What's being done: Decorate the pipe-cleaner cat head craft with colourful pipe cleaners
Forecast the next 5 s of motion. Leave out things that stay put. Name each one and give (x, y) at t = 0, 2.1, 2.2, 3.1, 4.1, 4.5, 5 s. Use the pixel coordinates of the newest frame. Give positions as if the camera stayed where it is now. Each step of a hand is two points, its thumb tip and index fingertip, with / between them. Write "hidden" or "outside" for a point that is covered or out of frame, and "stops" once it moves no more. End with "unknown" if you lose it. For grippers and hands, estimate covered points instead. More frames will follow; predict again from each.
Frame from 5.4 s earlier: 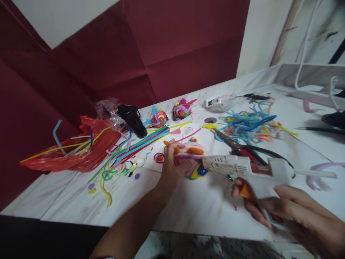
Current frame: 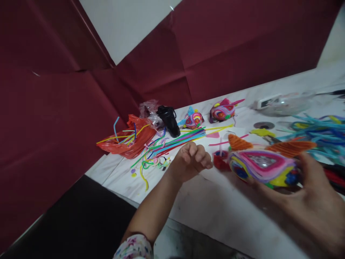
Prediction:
left hand: (191, 156)/(191, 157) (222, 163)/(223, 161) (236, 178)/(242, 169) (246, 187)/(258, 175) (256, 187)/(266, 171) (264, 186)/(270, 169) (268, 189)/(270, 168)

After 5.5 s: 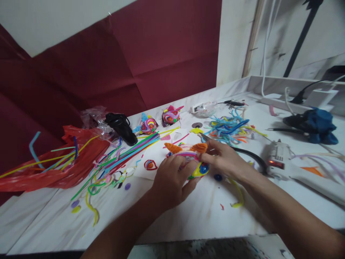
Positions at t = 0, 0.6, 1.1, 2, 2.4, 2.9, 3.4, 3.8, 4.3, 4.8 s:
colourful pipe-cleaner cat head with orange ears: (190, 160) (190, 161) (189, 161) (193, 160) (193, 163) stops
left hand: (199, 178)/(197, 163) (200, 180)/(198, 164) (200, 181)/(197, 164) (186, 168)/(177, 157) (194, 186)/(180, 145) (194, 188)/(194, 159) (194, 187)/(194, 156) (194, 190)/(191, 150) (194, 180)/(194, 155) (196, 180)/(196, 155)
right hand: (198, 154)/(203, 154) (212, 165)/(200, 161) (208, 166)/(198, 161) (213, 163)/(210, 157) (210, 166)/(205, 154) (212, 164)/(209, 159) (213, 165)/(202, 161) (212, 167)/(202, 161) (213, 168)/(201, 160) (210, 166)/(200, 160)

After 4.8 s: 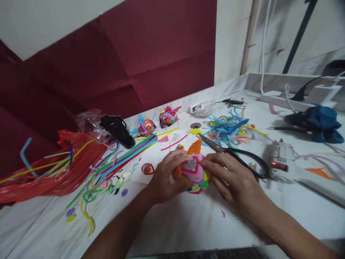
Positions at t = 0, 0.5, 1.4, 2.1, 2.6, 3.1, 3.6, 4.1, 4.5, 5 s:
left hand: (194, 188)/(193, 159) (197, 192)/(195, 161) (201, 193)/(197, 165) (194, 183)/(197, 167) (195, 184)/(198, 168) (193, 185)/(196, 166) (195, 187)/(196, 167) stops
right hand: (209, 171)/(198, 164) (210, 171)/(198, 165) (211, 173)/(201, 168) (212, 176)/(202, 171) (211, 177)/(202, 172) (211, 176)/(203, 169) (209, 175)/(201, 169) (210, 174)/(201, 167) (208, 173)/(199, 165) (207, 174)/(198, 167)

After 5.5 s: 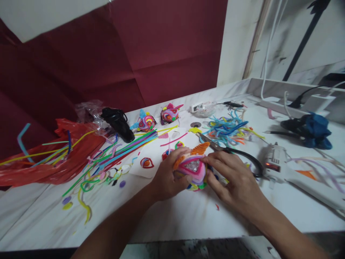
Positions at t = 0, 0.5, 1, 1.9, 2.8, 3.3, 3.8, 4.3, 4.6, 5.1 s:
left hand: (195, 180)/(191, 151) (193, 179)/(186, 151) (189, 175)/(182, 151) (193, 178)/(197, 162) (195, 180)/(199, 162) (195, 181)/(200, 161) (196, 182)/(201, 162) (195, 179)/(195, 151) (192, 178)/(188, 140) (188, 182)/(187, 163)

